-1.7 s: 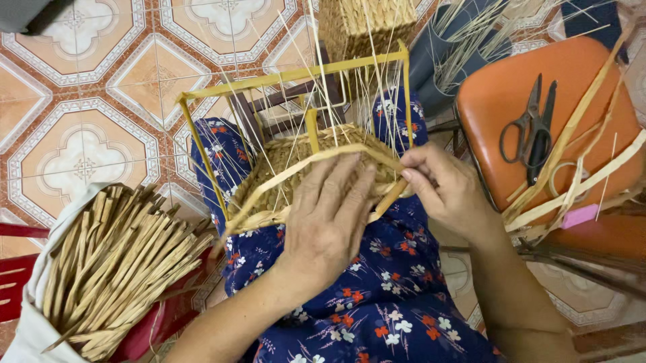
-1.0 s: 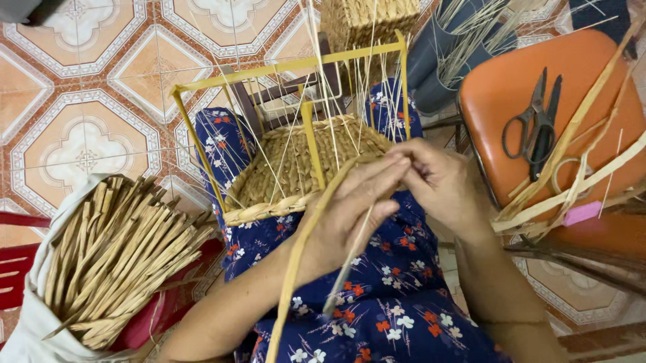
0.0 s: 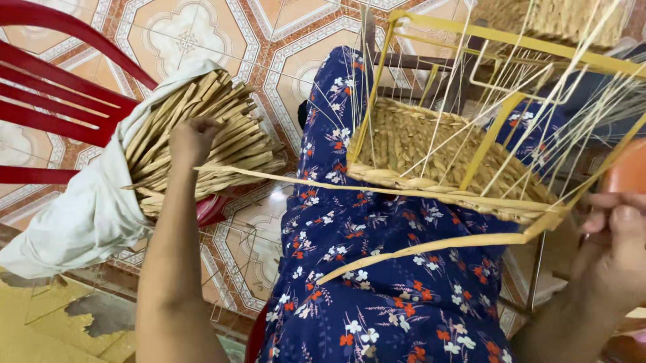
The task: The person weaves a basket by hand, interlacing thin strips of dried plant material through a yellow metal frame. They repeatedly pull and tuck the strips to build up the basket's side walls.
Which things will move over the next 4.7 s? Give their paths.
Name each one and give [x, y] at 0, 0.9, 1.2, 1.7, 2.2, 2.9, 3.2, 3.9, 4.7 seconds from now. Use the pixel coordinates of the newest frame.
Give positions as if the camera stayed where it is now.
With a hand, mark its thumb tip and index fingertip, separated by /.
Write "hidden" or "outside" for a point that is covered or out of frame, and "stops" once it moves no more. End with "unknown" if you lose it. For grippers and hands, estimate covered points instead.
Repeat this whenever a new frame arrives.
yellow metal frame basket with partly woven sides: [474, 136] [484, 141] [501, 136] [487, 129] [488, 133] [500, 138] [519, 141] [496, 137] [495, 136]
long dried plant strip: hidden hidden [408, 206] [383, 200] [376, 206] [411, 165] [434, 139] [546, 167] [383, 210]
right hand: [620, 215]/[618, 205] [584, 216]/[605, 193] [561, 204]/[569, 196] [566, 231]/[573, 228] [557, 243]/[568, 238] [599, 210]/[600, 196] [543, 212]/[551, 201] [548, 205]/[548, 192] [575, 208]/[574, 195]

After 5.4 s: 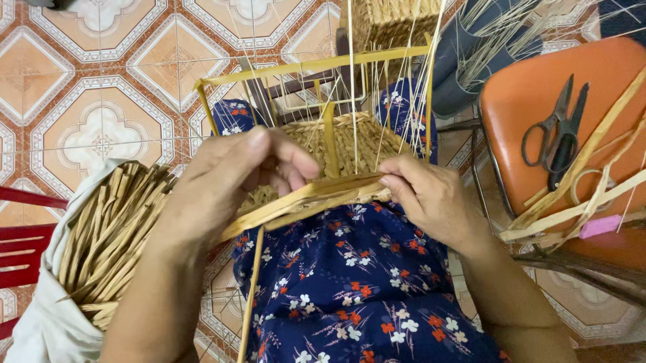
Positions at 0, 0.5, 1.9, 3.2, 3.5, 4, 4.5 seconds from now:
long dried plant strip: [288, 202] [299, 186] [228, 219] [211, 272] [217, 231] [170, 123] [318, 48]
left hand: [294, 153]/[323, 180] [393, 173]/[391, 172] [332, 209]/[344, 188] [318, 202]/[308, 189] [335, 231]/[347, 173] [294, 227]/[274, 216] [346, 206]/[340, 173]
right hand: [384, 179]/[386, 169] [399, 169]/[393, 159] [384, 191]/[378, 171] [366, 176]/[366, 170] [376, 170]/[374, 157] [348, 181]/[349, 166] [359, 173]/[364, 155]

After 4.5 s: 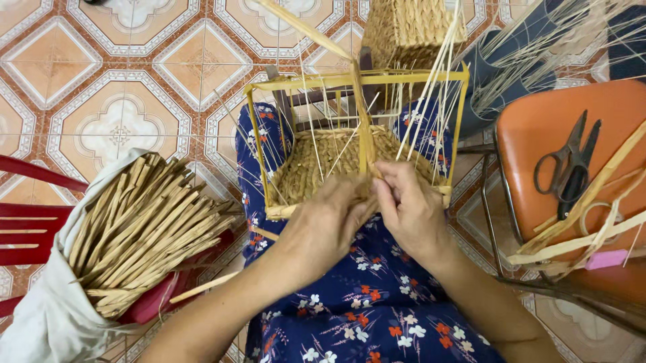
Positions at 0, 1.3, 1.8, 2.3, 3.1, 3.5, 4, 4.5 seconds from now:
yellow metal frame basket with partly woven sides: [355, 146] [348, 138] [359, 126] [369, 123] [362, 133] [365, 131] [359, 130] [365, 130]
long dried plant strip: [348, 58] [379, 138] [185, 202] [178, 207] [129, 241] hidden hidden hidden
left hand: [361, 211]/[358, 178] [271, 191]/[284, 192] [172, 196]/[191, 191] [248, 244]/[241, 230] [277, 145]/[304, 187] [346, 173]/[351, 181] [336, 221]/[341, 191] [330, 232]/[324, 168]
right hand: [375, 180]/[382, 163] [379, 211]/[394, 169] [389, 194]/[403, 163] [379, 199]/[387, 163] [354, 187]/[354, 168] [377, 176]/[370, 167] [363, 179]/[352, 166] [372, 173]/[371, 160]

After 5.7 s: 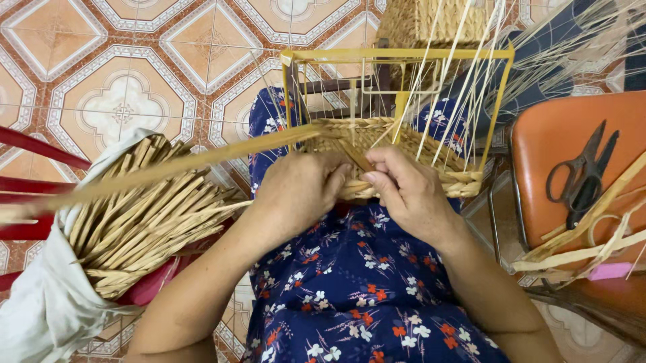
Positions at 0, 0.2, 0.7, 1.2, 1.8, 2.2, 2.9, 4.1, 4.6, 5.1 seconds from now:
left hand: [349, 170]/[346, 171] [342, 167]/[336, 164] [347, 158]/[344, 161] [308, 189]/[294, 135] [330, 217]/[329, 179] [330, 214]/[313, 196] [345, 208]/[342, 192] [295, 186]/[291, 163] [336, 166]/[326, 167] [283, 192]/[265, 186]
right hand: [370, 173]/[371, 158] [373, 172]/[373, 159] [376, 168]/[374, 155] [354, 177]/[345, 168] [374, 165]/[379, 148] [351, 186]/[352, 172] [350, 172]/[348, 164] [323, 183]/[321, 168] [348, 162]/[346, 150] [331, 167]/[328, 161]

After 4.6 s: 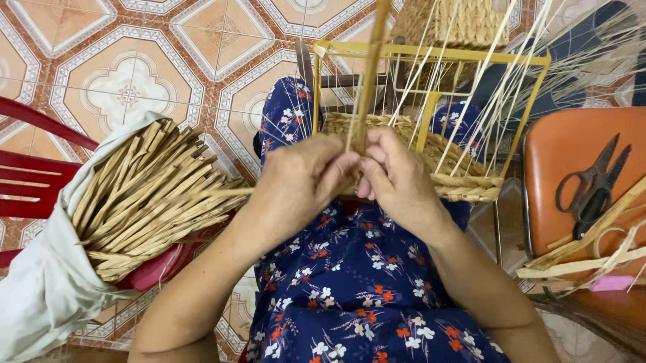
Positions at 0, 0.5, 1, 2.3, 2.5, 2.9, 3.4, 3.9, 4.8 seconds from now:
yellow metal frame basket with partly woven sides: [419, 126] [419, 122] [419, 121] [419, 122] [400, 116] [399, 118] [398, 117] [408, 121] [408, 125]
long flat dried plant strip: hidden hidden hidden hidden hidden hidden [169, 185] [198, 205] [202, 187]
left hand: [351, 163]/[340, 162] [293, 185]/[275, 179] [322, 193]/[305, 173] [278, 179]/[279, 171] [191, 157]/[193, 150] [155, 159]/[150, 162] [275, 170]/[270, 157] [303, 168]/[302, 161] [300, 198]/[287, 180]
right hand: [361, 159]/[359, 146] [343, 163]/[341, 157] [339, 173]/[340, 156] [354, 164]/[344, 142] [398, 162]/[390, 150] [391, 173]/[383, 161] [314, 167]/[315, 155] [320, 164]/[323, 156] [326, 176]/[320, 164]

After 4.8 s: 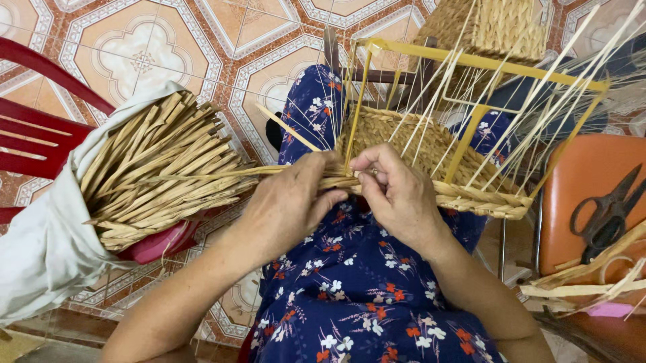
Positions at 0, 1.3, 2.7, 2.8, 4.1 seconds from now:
yellow metal frame basket with partly woven sides: [459, 136] [388, 91] [386, 87] [382, 87] [378, 91]
long flat dried plant strip: [242, 172] [423, 230] [404, 224] [404, 223] [407, 233]
left hand: [338, 195]/[326, 175] [276, 102]/[269, 84] [471, 130]/[479, 125] [480, 129]/[486, 124] [492, 175]/[480, 141]
right hand: [364, 176]/[361, 163] [509, 141]/[511, 129] [484, 139]/[483, 132] [485, 139]/[484, 132] [467, 141]/[466, 135]

